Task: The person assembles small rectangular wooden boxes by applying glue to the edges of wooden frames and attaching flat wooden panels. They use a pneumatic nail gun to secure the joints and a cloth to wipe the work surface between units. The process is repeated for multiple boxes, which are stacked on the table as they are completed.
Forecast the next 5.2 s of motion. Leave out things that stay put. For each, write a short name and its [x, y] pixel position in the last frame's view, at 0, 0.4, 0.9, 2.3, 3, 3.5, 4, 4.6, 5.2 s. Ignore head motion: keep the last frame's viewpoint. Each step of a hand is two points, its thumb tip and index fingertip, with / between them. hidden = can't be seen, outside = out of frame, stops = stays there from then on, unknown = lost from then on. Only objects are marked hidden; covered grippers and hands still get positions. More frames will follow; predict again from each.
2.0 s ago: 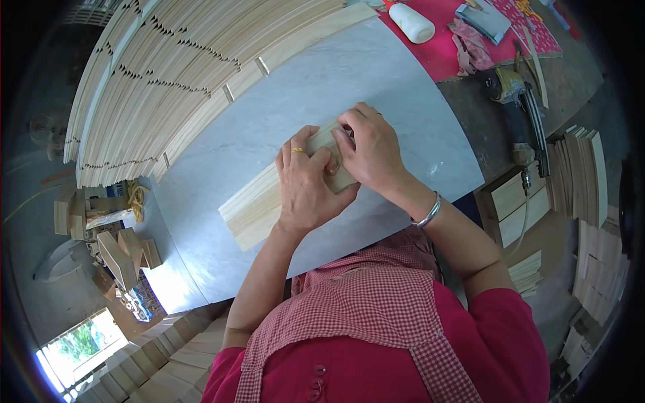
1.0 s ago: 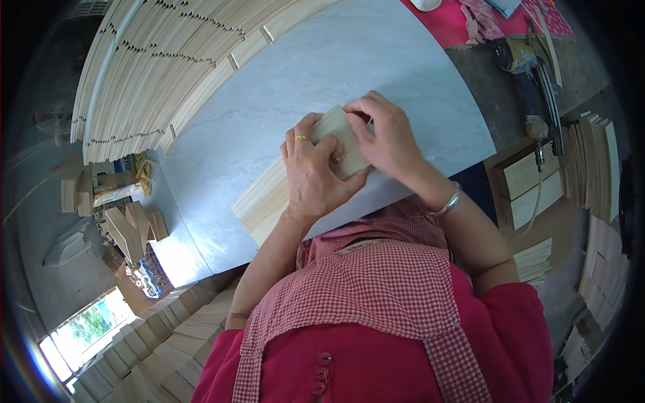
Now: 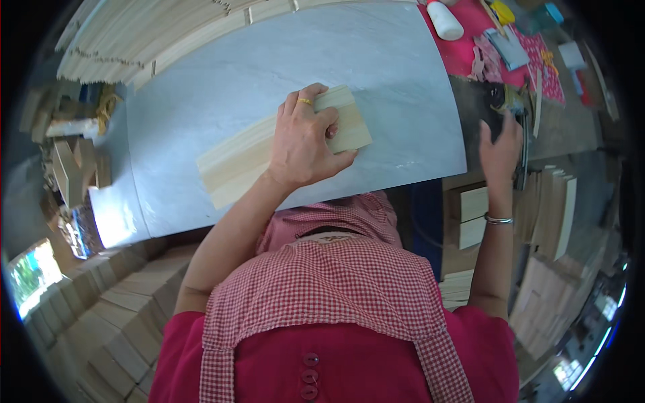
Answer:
rectangular wooden box: [270, 149] [275, 147] [282, 145] [286, 148] [289, 150] [268, 153] [297, 122] [297, 122] [286, 127]
yellow pneumatic nail gun: [510, 109] [522, 113] [434, 163] [406, 124] [379, 76] [414, 97] [391, 135] [388, 137] [294, 189]
left hand: [345, 148]/[327, 132] [352, 141]/[331, 128] [359, 140]/[339, 120] [360, 144]/[345, 113] [361, 147]/[343, 111] [237, 191]/[222, 160] [283, 153]/[265, 127] [284, 156]/[263, 129] [270, 174]/[245, 147]
right hand: [482, 126]/[501, 114] [511, 126]/[523, 124] [435, 181]/[449, 167] [414, 152]/[434, 149] [391, 107]/[420, 108] [422, 128]/[445, 126] [404, 161]/[424, 152] [399, 164]/[419, 162] [330, 208]/[344, 179]

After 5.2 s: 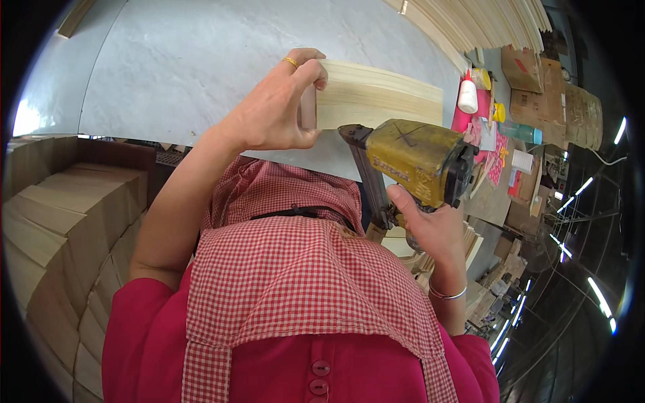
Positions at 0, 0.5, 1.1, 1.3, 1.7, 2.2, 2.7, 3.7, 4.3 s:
rectangular wooden box: [373, 99] [372, 95] [358, 79] [348, 79] [347, 101] [349, 101] [392, 106] [385, 95] [178, 52]
yellow pneumatic nail gun: [411, 166] [401, 165] [387, 115] [389, 108] [402, 59] [405, 49] [466, 80] [499, 112] [463, 168]
left hand: [308, 125]/[315, 85] [310, 126]/[316, 84] [314, 130]/[321, 78] [317, 130]/[319, 70] [322, 102]/[286, 46] [319, 104]/[289, 58] [363, 128]/[372, 94] [368, 118]/[377, 75] [171, 112]/[144, 89]
right hand: [391, 191]/[400, 172] [374, 195]/[384, 178] [374, 152]/[386, 144] [379, 150]/[389, 137] [399, 109]/[410, 96] [401, 98]/[411, 90] [450, 112]/[455, 108] [476, 121]/[477, 129] [451, 180]/[466, 176]

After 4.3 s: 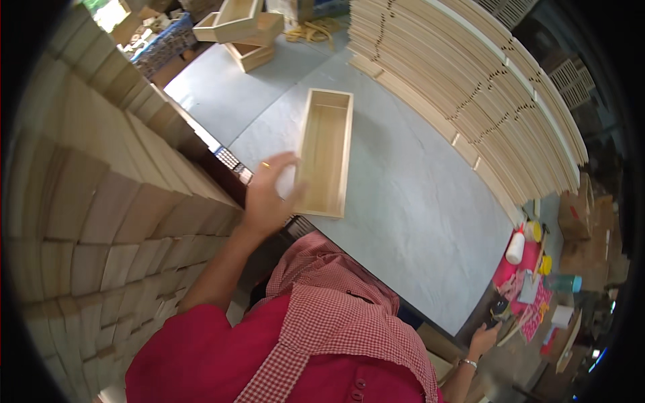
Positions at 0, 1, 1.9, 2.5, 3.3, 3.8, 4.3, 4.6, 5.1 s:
pink wiping cloth: [512, 287] [512, 287] [512, 287] [519, 275] [343, 105] [360, 218] [401, 321] hidden hidden
right hand: [484, 325]/[500, 323] [439, 255]/[450, 250] [447, 265]/[460, 258] [517, 272]/[524, 265] [347, 124]/[341, 107] [359, 240]/[358, 225] [409, 319]/[407, 321] [390, 286]/[394, 287] [371, 294]/[375, 295]

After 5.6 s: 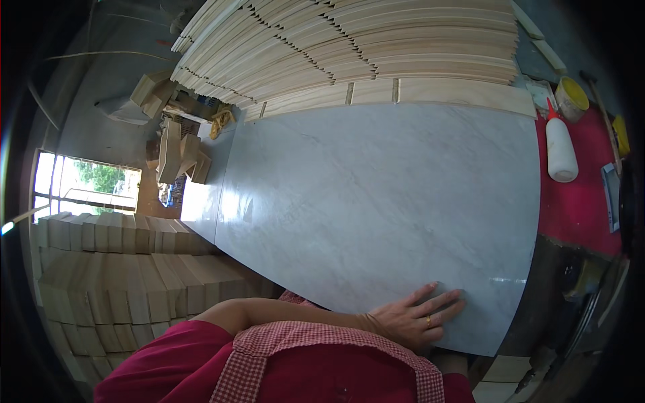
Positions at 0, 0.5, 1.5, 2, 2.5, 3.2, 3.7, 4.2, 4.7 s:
pink wiping cloth: hidden hidden [248, 250] [263, 258] [432, 260] [286, 164] [268, 142] [228, 175] [232, 162]
left hand: [427, 348]/[425, 335] [436, 344]/[444, 320] [232, 259]/[220, 251] [232, 239]/[231, 236] [222, 226]/[234, 240] [231, 222]/[236, 223] [225, 231]/[222, 228] [228, 238]/[218, 232] [233, 231]/[218, 226]
right hand: [444, 297]/[451, 296] [456, 290]/[462, 289] [272, 261]/[260, 247] [283, 266]/[275, 251] [439, 252]/[452, 231] [300, 168]/[300, 163] [291, 141]/[292, 137] [253, 176]/[248, 178] [256, 165]/[254, 165]

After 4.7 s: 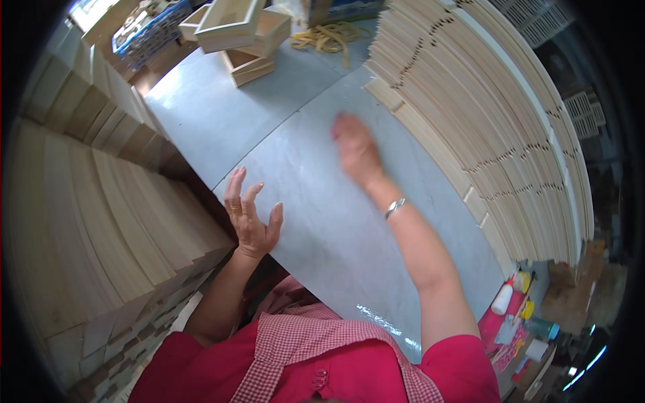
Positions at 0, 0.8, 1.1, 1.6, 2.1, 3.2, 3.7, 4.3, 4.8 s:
pink wiping cloth: [342, 128] [338, 243] [364, 268] [419, 127] [311, 106] [516, 340] [375, 232] [326, 70] [270, 190]
grooved wooden frame strip: [468, 192] [457, 195] [445, 223] [415, 265] [409, 265] [413, 267] [408, 283] [401, 278] [400, 279]
left hand: [273, 203]/[260, 185] [426, 179]/[441, 162] [406, 208]/[427, 196] [369, 260]/[383, 248] [369, 262]/[384, 246] [347, 237]/[369, 218] [347, 268]/[364, 249] [348, 277]/[364, 255] [352, 271]/[361, 254]
right hand: [341, 142]/[336, 138] [327, 258]/[322, 237] [350, 274]/[345, 259] [382, 136]/[383, 121] [304, 121]/[298, 117] [506, 317]/[511, 310] [368, 192]/[359, 177] [337, 78]/[333, 66] [293, 191]/[274, 181]

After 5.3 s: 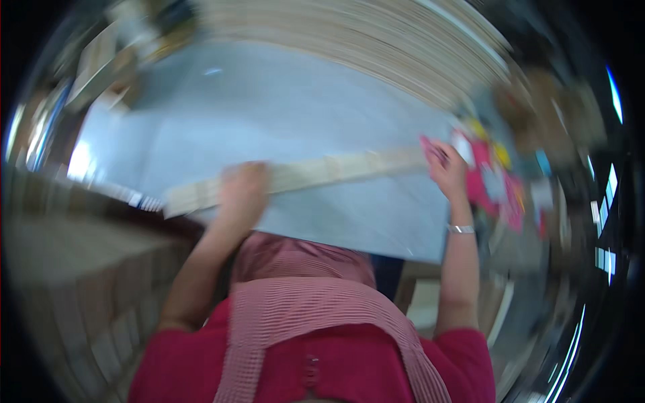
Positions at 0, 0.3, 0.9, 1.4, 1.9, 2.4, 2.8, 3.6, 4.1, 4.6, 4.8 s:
pink wiping cloth: [433, 151] [497, 207] [480, 220] stops
grooved wooden frame strip: [328, 170] [327, 169] [336, 159] [361, 127] [360, 117] [415, 127] [407, 168] [408, 166] [391, 83] [338, 107] [367, 66]
left hand: [260, 191]/[265, 168] [256, 194]/[263, 160] [260, 171]/[270, 143] [193, 159]/[199, 153] [235, 146]/[245, 124] [276, 121]/[277, 97] [304, 167]/[296, 148] [300, 217]/[307, 172] [274, 174]/[282, 165] [248, 179]/[279, 162] [245, 190]/[276, 175]
right hand: [434, 155]/[435, 145] [486, 201]/[489, 195] [427, 169]/[424, 156] [447, 168]/[448, 162] [383, 188]/[378, 175] [361, 208]/[368, 190] [357, 215]/[364, 203] [359, 209]/[367, 197] [376, 200]/[383, 188] [312, 203]/[314, 186] [314, 202]/[315, 193]

